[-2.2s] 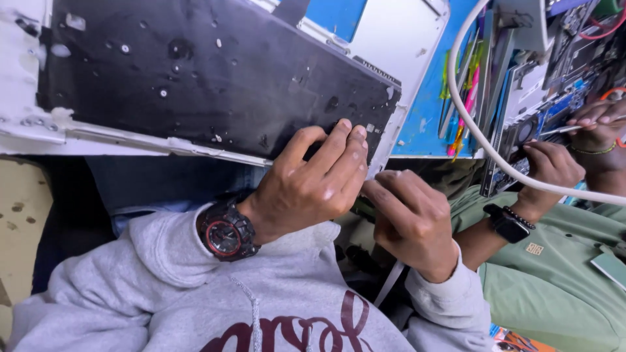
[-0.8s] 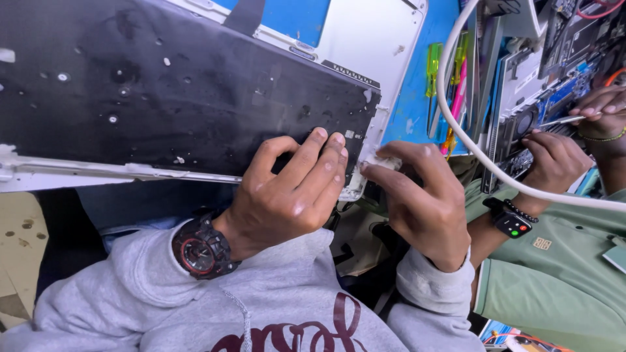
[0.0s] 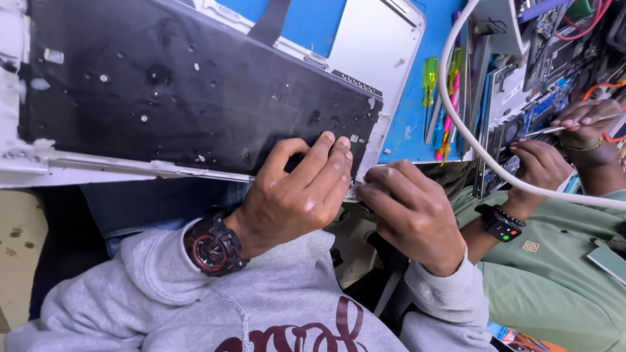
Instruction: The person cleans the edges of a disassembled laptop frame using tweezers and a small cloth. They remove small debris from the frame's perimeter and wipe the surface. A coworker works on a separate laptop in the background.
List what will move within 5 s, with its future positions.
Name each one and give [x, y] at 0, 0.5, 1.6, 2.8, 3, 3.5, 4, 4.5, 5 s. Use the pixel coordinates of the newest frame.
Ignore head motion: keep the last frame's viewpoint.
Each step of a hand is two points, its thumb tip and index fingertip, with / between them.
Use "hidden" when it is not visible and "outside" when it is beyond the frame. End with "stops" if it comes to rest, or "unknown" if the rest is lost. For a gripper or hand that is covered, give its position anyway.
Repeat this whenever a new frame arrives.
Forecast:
small crumpled grey-white cloth: [359, 186] [447, 175] [461, 267] [522, 341] [515, 330] outside outside outside [482, 331]
left hand: [344, 163]/[347, 154] [348, 160]/[352, 158] [397, 282]/[406, 277] [418, 326]/[432, 291] [427, 320]/[437, 287] [435, 310]/[444, 283] [429, 300]/[435, 283] [439, 312]/[446, 284] [424, 315]/[434, 287]
right hand: [386, 191]/[364, 189] [442, 167]/[457, 160] [446, 279]/[472, 259] outside/[501, 325] [540, 342]/[500, 320] outside/[487, 347] outside/[494, 350] outside/[490, 351] [484, 331]/[485, 330]

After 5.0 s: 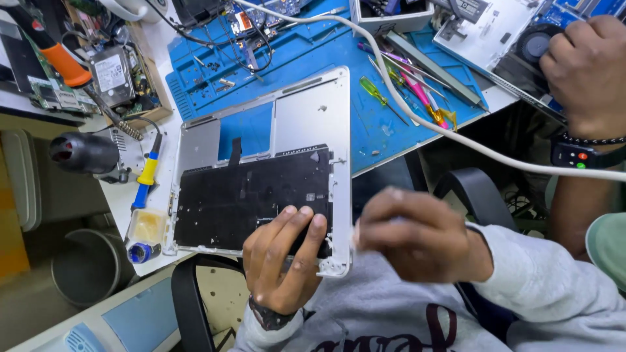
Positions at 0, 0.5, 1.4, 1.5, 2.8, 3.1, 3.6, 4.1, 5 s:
small crumpled grey-white cloth: [355, 237] [354, 220] [381, 158] [372, 140] [336, 90] [301, 103] [298, 90] [309, 90] [297, 95]
left hand: [305, 236]/[323, 220] [306, 239]/[323, 221] [333, 192]/[337, 187] [335, 192]/[337, 185] [327, 196]/[330, 188] [326, 196]/[330, 188] [326, 198]/[331, 191] [329, 193]/[334, 184] [298, 202]/[301, 182]
right hand: [359, 236]/[361, 235] [353, 221]/[356, 213] [369, 153]/[357, 152] [360, 140]/[351, 137] [332, 82]/[321, 93] [304, 99]/[291, 102] [285, 88]/[274, 88] [287, 99]/[287, 89] [282, 96]/[279, 93]

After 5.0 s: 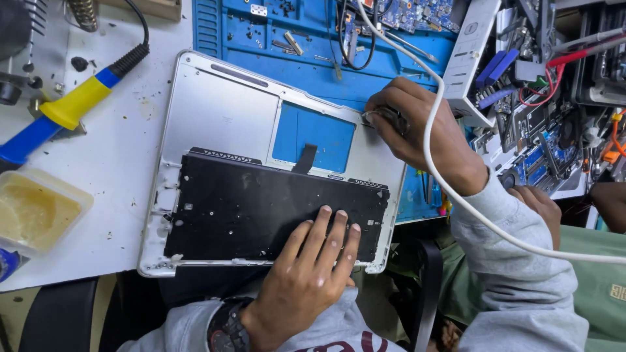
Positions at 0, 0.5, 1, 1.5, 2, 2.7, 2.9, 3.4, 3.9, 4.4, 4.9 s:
small crumpled grey-white cloth: [374, 117] [373, 123] [377, 124] [364, 120] [361, 117] [356, 129] [364, 147] stops
black smartphone: hidden hidden hidden hidden hidden hidden outside outside outside outside [547, 328]
left hand: [353, 255]/[355, 228] [339, 242]/[344, 225] [338, 243]/[343, 225] [337, 239]/[344, 227] [342, 248]/[343, 226] [357, 282]/[351, 238] [358, 283]/[354, 241] [361, 295]/[370, 251] [399, 336]/[399, 295] outside/[581, 287] [507, 244]/[448, 165]
right hand: [372, 115]/[370, 110] [366, 113]/[366, 111] [375, 118]/[373, 113] [361, 114]/[360, 110] [359, 110]/[361, 111] [374, 134]/[366, 124] [467, 108]/[470, 96] outside outside outside [432, 283]/[490, 169]

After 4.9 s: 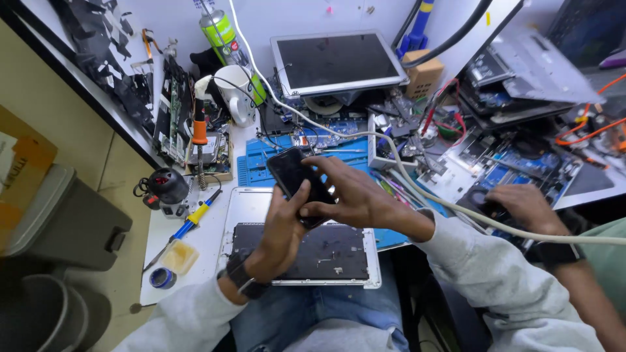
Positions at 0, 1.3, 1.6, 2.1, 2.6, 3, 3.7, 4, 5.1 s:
black smartphone: [299, 186] [224, 241] [219, 250] [217, 254] [214, 256] [212, 247] [164, 254] [174, 254] [165, 271]
left hand: [306, 178]/[301, 170] [231, 278]/[219, 241] [211, 262]/[215, 248] [220, 262]/[216, 252] [209, 263]/[211, 251] [188, 249]/[209, 239] [184, 268]/[145, 240] [190, 269]/[146, 238] [137, 312]/[134, 268]
right hand: [304, 212]/[299, 161] [357, 243]/[346, 228] [357, 242]/[348, 228] [356, 243]/[347, 228] [357, 243]/[347, 228] [356, 242]/[347, 227] [358, 244]/[348, 231] stops

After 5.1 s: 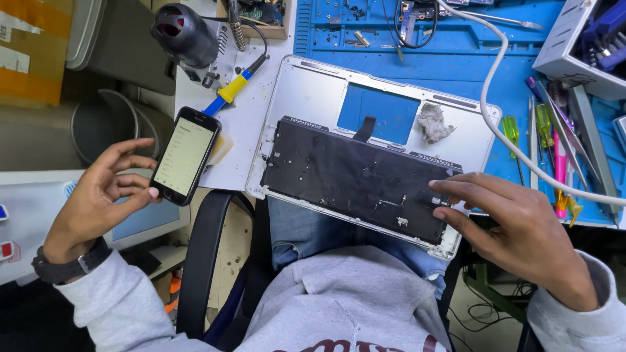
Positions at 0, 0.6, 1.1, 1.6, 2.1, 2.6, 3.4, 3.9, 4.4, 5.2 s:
small crumpled grey-white cloth: [433, 123] [433, 123] [433, 123] [433, 123] [433, 123] [433, 123] [430, 130] [445, 166] [443, 158] [433, 156]
left hand: [156, 196]/[151, 143] [165, 193]/[159, 140] [160, 163]/[135, 123] [156, 180]/[126, 123] [153, 177]/[106, 124] [294, 222]/[296, 187] [303, 204]/[322, 182] [306, 198]/[331, 184] [305, 199]/[330, 188] [314, 204]/[331, 189]
right hand: [438, 218]/[432, 191] [439, 217]/[430, 186] [438, 216]/[432, 186] [438, 215]/[428, 183] [437, 217]/[429, 185] [450, 195]/[453, 179] [445, 136]/[422, 122] [445, 160]/[443, 156] [449, 154]/[443, 147] [433, 156]/[430, 158]

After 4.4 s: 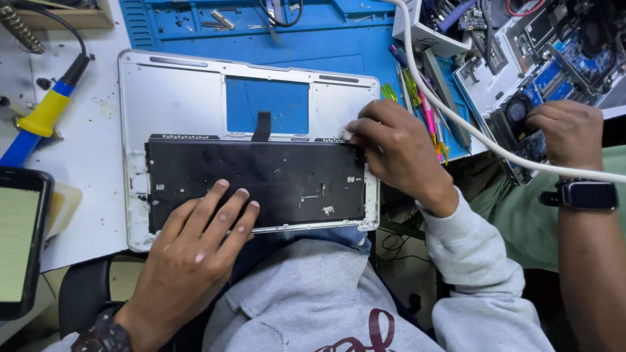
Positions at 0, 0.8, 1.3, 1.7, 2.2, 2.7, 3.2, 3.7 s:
small crumpled grey-white cloth: [348, 135] [339, 136] [347, 117] [351, 114] stops
left hand: [229, 228]/[254, 205] [243, 229]/[256, 205] [249, 233]/[257, 206] [244, 231]/[254, 204] [231, 233]/[250, 211] [131, 238]/[9, 201] [87, 239]/outside [69, 265]/outside
right hand: [357, 132]/[351, 126] [346, 139]/[345, 141] [359, 116]/[354, 99] [411, 124]/[422, 119] [405, 106]/[418, 104] [402, 108]/[413, 102] [415, 113]/[399, 85] [425, 116]/[411, 91]

